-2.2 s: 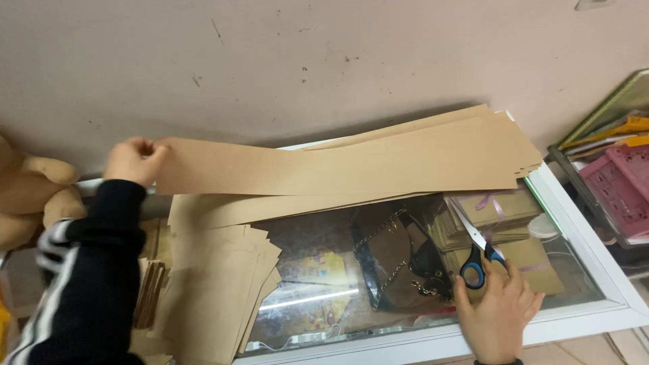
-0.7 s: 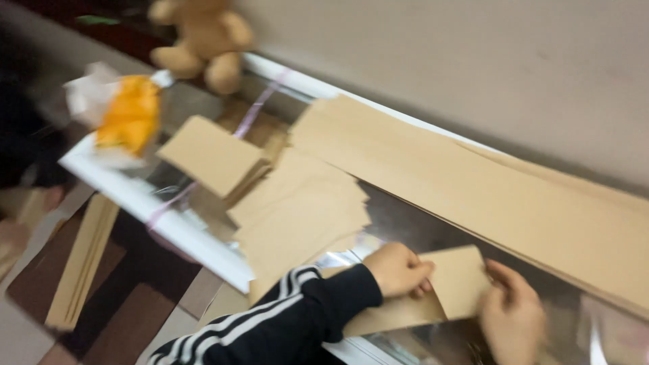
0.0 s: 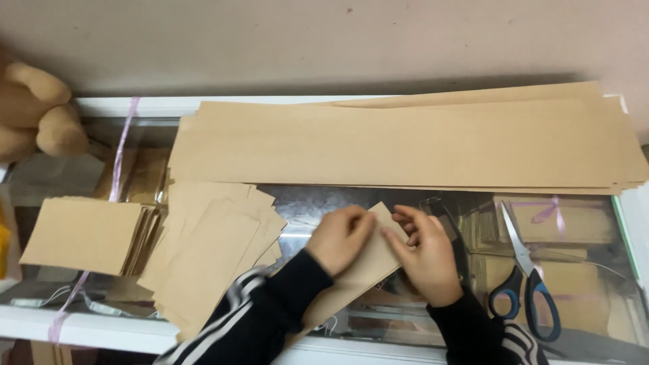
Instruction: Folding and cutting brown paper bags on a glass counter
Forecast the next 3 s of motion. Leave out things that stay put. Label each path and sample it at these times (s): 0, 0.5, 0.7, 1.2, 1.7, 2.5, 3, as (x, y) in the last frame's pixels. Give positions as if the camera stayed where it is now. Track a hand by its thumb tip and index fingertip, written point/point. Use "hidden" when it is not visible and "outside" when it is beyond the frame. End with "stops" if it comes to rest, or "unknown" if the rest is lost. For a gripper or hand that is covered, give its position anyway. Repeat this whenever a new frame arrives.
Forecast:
brown paper strip: (350, 276) (339, 288) (339, 290) (332, 306) (329, 297) (338, 309) (339, 313)
left hand: (370, 216)/(372, 226) (340, 289)/(318, 246) (336, 284)/(315, 255) (350, 276)/(313, 285) (322, 277)/(312, 285) (345, 254)/(350, 254) (344, 256)/(351, 251)
right hand: (387, 231)/(396, 210) (377, 243)/(381, 224) (382, 241)/(382, 224) (352, 270)/(357, 262) (377, 242)/(380, 244) (368, 259)/(371, 259) (368, 257)/(365, 243)

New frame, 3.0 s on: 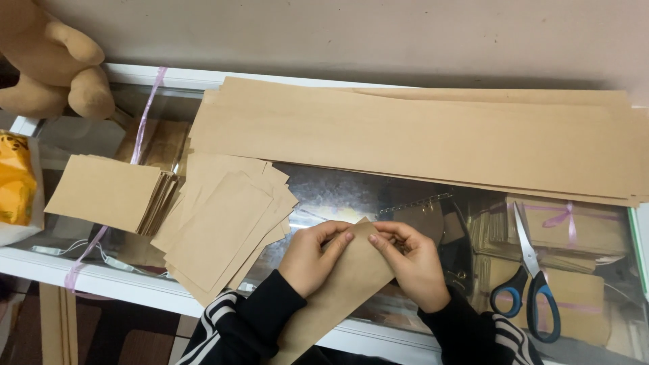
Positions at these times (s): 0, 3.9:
brown paper strip: (340, 289) (369, 254)
left hand: (350, 234)/(357, 231) (229, 208)/(231, 195)
right hand: (373, 239)/(371, 226) (555, 247)/(560, 242)

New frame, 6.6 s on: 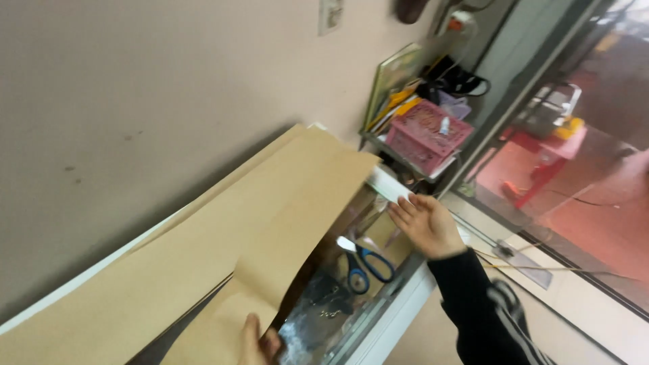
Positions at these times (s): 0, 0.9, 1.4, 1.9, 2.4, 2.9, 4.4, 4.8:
brown paper strip: (266, 269) (222, 329) (212, 345) (209, 347) (207, 350) (210, 345) (212, 340) (212, 339)
black and blue scissors: (357, 257) (376, 318) (339, 354) (297, 347) (305, 345) stops
left hand: (251, 314)/(269, 349) (252, 320)/(272, 342) (245, 323)/(261, 332) (247, 328)/(268, 339) (249, 328)/(264, 351) (249, 328)/(265, 346) stops
right hand: (414, 200)/(415, 201) (389, 336)/(368, 308) outside outside/(293, 364) outside/(302, 358) outside outside/(298, 357) outside/(301, 359)

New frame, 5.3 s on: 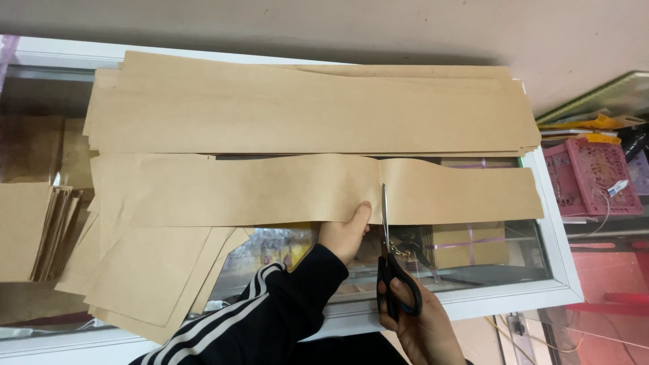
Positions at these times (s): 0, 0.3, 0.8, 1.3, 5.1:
brown paper strip: (330, 190) (331, 189) (332, 190) (327, 190) outside
black and blue scissors: (387, 255) (388, 256) (388, 255) (390, 254) (433, 228)
left hand: (365, 205)/(368, 230) (366, 206)/(370, 227) (365, 207)/(369, 228) (364, 211)/(367, 230) outside
right hand: (393, 283)/(387, 278) (391, 286)/(383, 273) (394, 282)/(391, 282) (394, 279)/(389, 275) outside

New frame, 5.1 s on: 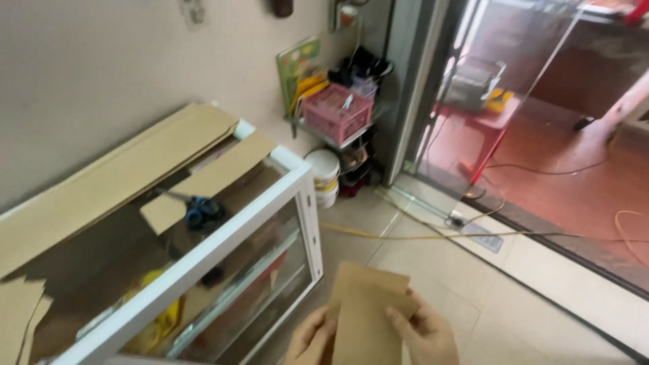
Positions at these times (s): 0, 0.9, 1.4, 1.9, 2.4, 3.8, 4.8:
brown paper strip: (367, 314) outside outside outside outside (71, 295) outside
left hand: (334, 322)/(339, 307) outside/(279, 362) outside outside outside outside/(2, 312) outside
right hand: (392, 312)/(397, 291) (321, 345)/(336, 303) (305, 350)/(311, 341) (305, 360)/(311, 347) outside/(289, 338) (130, 241)/(133, 243) outside

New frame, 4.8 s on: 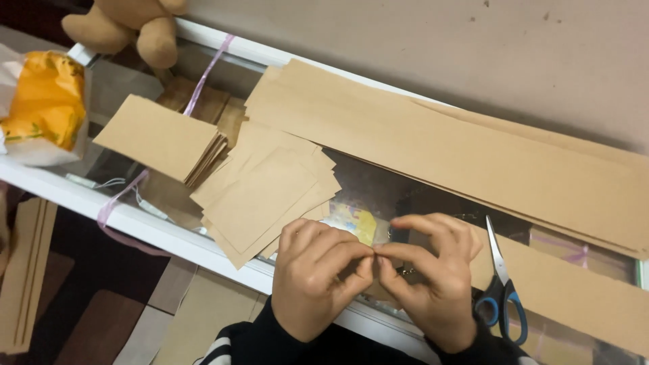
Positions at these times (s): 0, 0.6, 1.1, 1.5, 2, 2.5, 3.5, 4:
brown paper strip: (375, 253) (383, 247) (396, 249) (346, 230) (393, 280) (392, 259) (399, 196) (394, 194)
black and blue scissors: (500, 282) (500, 282) (500, 282) (500, 282) (500, 282) (500, 282) (481, 304) (410, 309)
left hand: (372, 249)/(366, 254) (368, 248)/(366, 257) (375, 267)/(355, 201) (299, 202)/(306, 208) (337, 285)/(354, 215) (358, 272)/(388, 311) (378, 192)/(401, 230) (378, 197)/(382, 205)
right hand: (376, 254)/(376, 251) (401, 246)/(399, 246) (434, 247)/(433, 252) (397, 291)/(385, 290) (456, 260)/(413, 251) (481, 248)/(446, 240) (488, 323)/(491, 305) (425, 346)/(400, 322)

